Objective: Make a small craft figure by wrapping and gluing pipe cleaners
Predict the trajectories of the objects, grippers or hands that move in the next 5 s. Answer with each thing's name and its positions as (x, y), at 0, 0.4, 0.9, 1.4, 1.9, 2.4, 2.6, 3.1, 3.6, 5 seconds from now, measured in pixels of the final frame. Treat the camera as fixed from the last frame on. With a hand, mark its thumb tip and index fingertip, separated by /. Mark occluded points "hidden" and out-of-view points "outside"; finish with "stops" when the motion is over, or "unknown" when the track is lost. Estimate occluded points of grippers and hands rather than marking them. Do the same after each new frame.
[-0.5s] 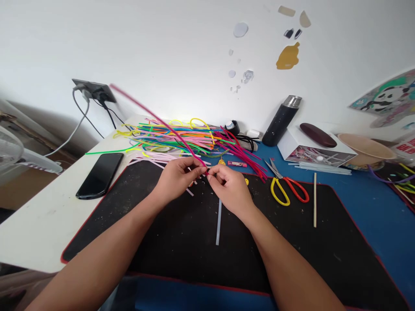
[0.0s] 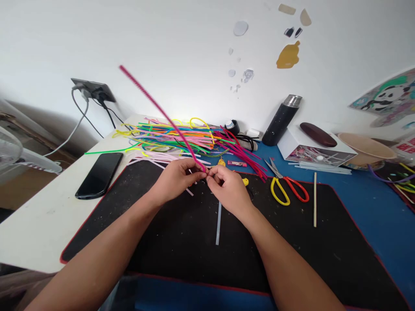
magenta pipe cleaner: (167, 117) (170, 142) (159, 147) (212, 145) (161, 140) (166, 154) (158, 157) (179, 116) (165, 127) (203, 123)

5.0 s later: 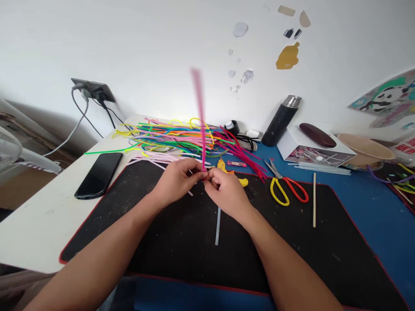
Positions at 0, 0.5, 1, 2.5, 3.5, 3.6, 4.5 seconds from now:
magenta pipe cleaner: (203, 124) (170, 131) (160, 156) (170, 136) (167, 142) (172, 138) (171, 152)
left hand: (206, 173)/(203, 177) (207, 165)/(201, 168) (209, 168)/(203, 170) (206, 163)/(199, 168) (206, 166)/(201, 170) (206, 167)/(201, 170) (207, 176)/(206, 178)
right hand: (207, 182)/(207, 185) (207, 174)/(208, 176) (210, 171)/(212, 174) (207, 173)/(209, 175) (210, 174)/(211, 177) (210, 174)/(211, 177) (209, 181)/(208, 183)

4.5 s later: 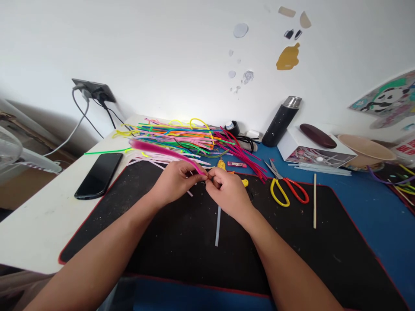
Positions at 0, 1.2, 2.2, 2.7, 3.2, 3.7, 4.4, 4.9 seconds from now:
magenta pipe cleaner: (171, 153) (174, 139) (167, 145) (146, 166) (143, 153) (161, 139) (149, 151) (148, 148)
left hand: (206, 177)/(206, 179) (205, 164)/(197, 168) (154, 132)/(145, 138) (146, 133)/(142, 136) (203, 168)/(204, 167) (203, 168)/(200, 171) (208, 169)/(203, 172) (208, 172)/(204, 173)
right hand: (209, 182)/(208, 184) (209, 174)/(210, 177) (208, 178)/(209, 180) (210, 173)/(212, 177) (210, 173)/(212, 175) (207, 176)/(209, 179) (208, 172)/(210, 175) (209, 175)/(210, 178)

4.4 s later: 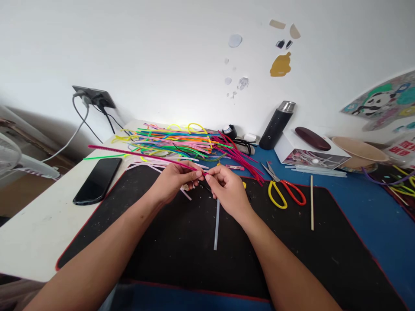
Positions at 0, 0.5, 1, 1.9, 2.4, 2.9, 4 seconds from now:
magenta pipe cleaner: (148, 155) (147, 153) (198, 150) (146, 156) (151, 153) (157, 141) (153, 153)
right hand: (206, 176)/(208, 178) (207, 179)/(208, 181) (206, 185)/(205, 186) (207, 176)/(208, 178) (207, 176)/(208, 179) (207, 181)/(208, 184) (205, 179)/(206, 182)

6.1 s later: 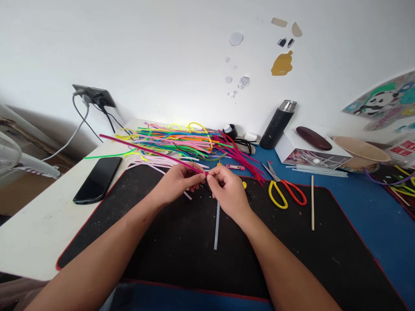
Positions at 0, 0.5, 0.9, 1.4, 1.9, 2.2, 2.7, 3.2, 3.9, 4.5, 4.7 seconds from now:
magenta pipe cleaner: (154, 153) (160, 140) (157, 144) (161, 142) (179, 133) (204, 132) (155, 149) (152, 151) (164, 147) (194, 132) (206, 135)
left hand: (210, 177)/(204, 178) (204, 167)/(198, 174) (206, 168)/(199, 175) (206, 170)/(198, 176) (207, 176)/(201, 178) (209, 177)/(201, 179) (207, 180)/(202, 180) (207, 177)/(201, 177) (205, 172)/(200, 176) (207, 177)/(200, 180) (208, 178)/(202, 180)
right hand: (208, 176)/(209, 179) (207, 176)/(208, 178) (207, 175)/(208, 177) (208, 176)/(208, 180) (206, 184)/(207, 186) (206, 184)/(206, 186) (206, 182)/(205, 183) (205, 178)/(206, 180) (207, 178)/(209, 181) (207, 185)/(207, 187) (206, 186)/(207, 188)

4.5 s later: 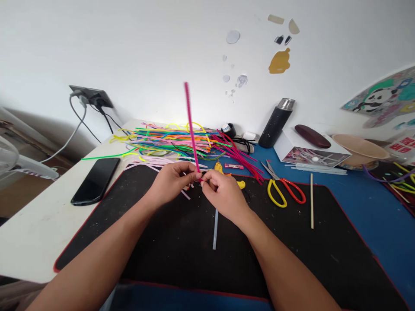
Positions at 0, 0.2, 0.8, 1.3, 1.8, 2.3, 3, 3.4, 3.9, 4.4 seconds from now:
magenta pipe cleaner: (192, 131) (204, 135) (177, 134) (154, 151) (161, 148) (169, 136) (176, 150) (157, 146) (151, 156) (164, 144)
left hand: (206, 176)/(198, 179) (206, 177)/(201, 179) (204, 179)/(200, 179) (207, 176)/(201, 176) (204, 173)/(199, 175) (203, 172)/(199, 176) (203, 180)/(202, 179) (205, 175)/(201, 174) (206, 173)/(200, 173) (202, 166)/(197, 174)
right hand: (205, 184)/(206, 186) (205, 185)/(205, 188) (204, 182)/(204, 183) (205, 176)/(206, 179) (206, 177)/(208, 180) (206, 183)/(206, 184) (204, 184)/(205, 185) (204, 178)/(205, 180) stops

